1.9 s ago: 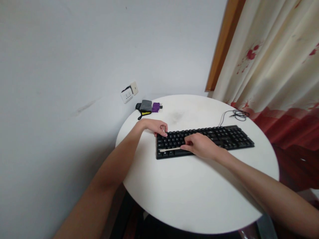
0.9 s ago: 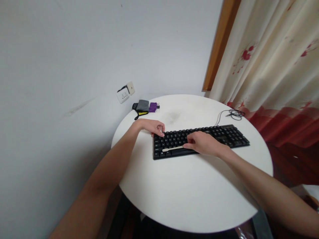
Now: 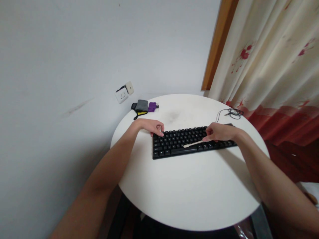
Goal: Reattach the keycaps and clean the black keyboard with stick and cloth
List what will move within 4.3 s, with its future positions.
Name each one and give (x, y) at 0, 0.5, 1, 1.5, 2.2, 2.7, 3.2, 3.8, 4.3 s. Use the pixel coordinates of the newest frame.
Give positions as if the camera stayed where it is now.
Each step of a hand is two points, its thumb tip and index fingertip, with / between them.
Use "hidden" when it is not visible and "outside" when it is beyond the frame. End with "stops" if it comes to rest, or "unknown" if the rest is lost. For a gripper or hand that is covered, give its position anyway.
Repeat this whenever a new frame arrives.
white toothbrush: (197, 143) (190, 144) (197, 143) (180, 146) (197, 142) (187, 145) (218, 141) (230, 135) (221, 139)
right hand: (203, 141)/(211, 141) (196, 143)/(205, 143) (203, 141)/(212, 141) (185, 144)/(194, 144) (203, 140)/(211, 140) (193, 143)/(203, 142) (224, 139)/(235, 140) (236, 133)/(245, 135) (227, 135)/(237, 138)

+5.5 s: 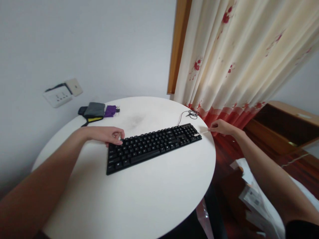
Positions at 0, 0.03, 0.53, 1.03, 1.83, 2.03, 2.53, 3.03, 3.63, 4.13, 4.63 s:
white toothbrush: (205, 132) (205, 132) (202, 133) (196, 125) (124, 172) (124, 176) (137, 171) (134, 170) (136, 169) (150, 163) (129, 170)
right hand: (206, 130)/(212, 132) (207, 130)/(213, 132) (204, 131)/(211, 135) (195, 132)/(199, 133) (137, 172)/(140, 174) (136, 175)/(139, 177) (146, 171)/(153, 173) (144, 170)/(150, 173) (146, 168)/(153, 169) (158, 161)/(165, 163) (141, 166)/(147, 168)

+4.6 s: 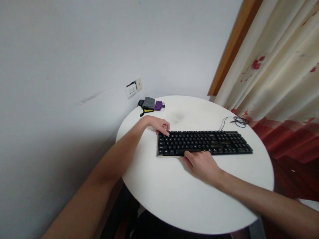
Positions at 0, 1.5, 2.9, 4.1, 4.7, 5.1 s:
white toothbrush: (174, 157) (231, 154) (279, 147) (170, 143) (167, 149) (167, 150)
left hand: (169, 136)/(167, 132) (169, 134)/(168, 132) (169, 134)/(168, 132) (162, 137)/(165, 137) (161, 139)/(165, 138) (161, 142)/(161, 139)
right hand: (185, 157)/(189, 161) (243, 155)/(245, 159) (290, 152)/(287, 157) (175, 151)/(168, 147) (170, 165)/(165, 156) (169, 167)/(165, 156)

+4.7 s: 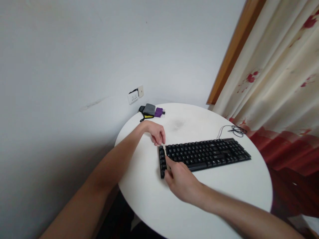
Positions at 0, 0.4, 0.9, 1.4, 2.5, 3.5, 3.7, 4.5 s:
white toothbrush: (166, 156) (165, 157) (175, 173) (174, 169) (181, 185) (178, 162) (181, 166) (180, 160)
right hand: (168, 173)/(163, 164) (167, 175)/(163, 164) (185, 198)/(176, 177) (185, 192)/(174, 173) (194, 220)/(182, 190) (185, 181)/(178, 165) (191, 187)/(182, 169) (190, 176)/(180, 161)

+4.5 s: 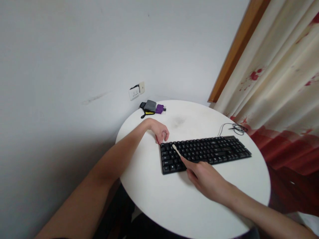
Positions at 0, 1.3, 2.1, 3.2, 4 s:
white toothbrush: (180, 155) (173, 151) (192, 181) (185, 156) (199, 171)
right hand: (190, 171)/(181, 157) (181, 165)/(173, 159) (210, 206)/(195, 185) (196, 171)/(187, 158) (217, 192)/(202, 174)

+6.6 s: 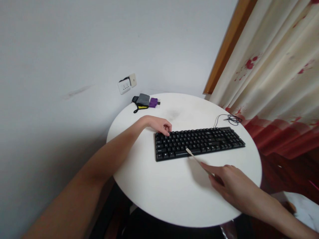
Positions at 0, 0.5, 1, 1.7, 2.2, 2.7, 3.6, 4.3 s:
white toothbrush: (197, 161) (187, 137) (185, 144) (202, 161) (186, 135) (191, 143) (214, 157) (189, 136)
right hand: (212, 176)/(198, 165) (193, 147)/(186, 142) (192, 157)/(185, 150) (217, 180)/(203, 164) (192, 145)/(184, 143) (203, 154)/(192, 145) (226, 170)/(215, 157) (196, 145)/(188, 140)

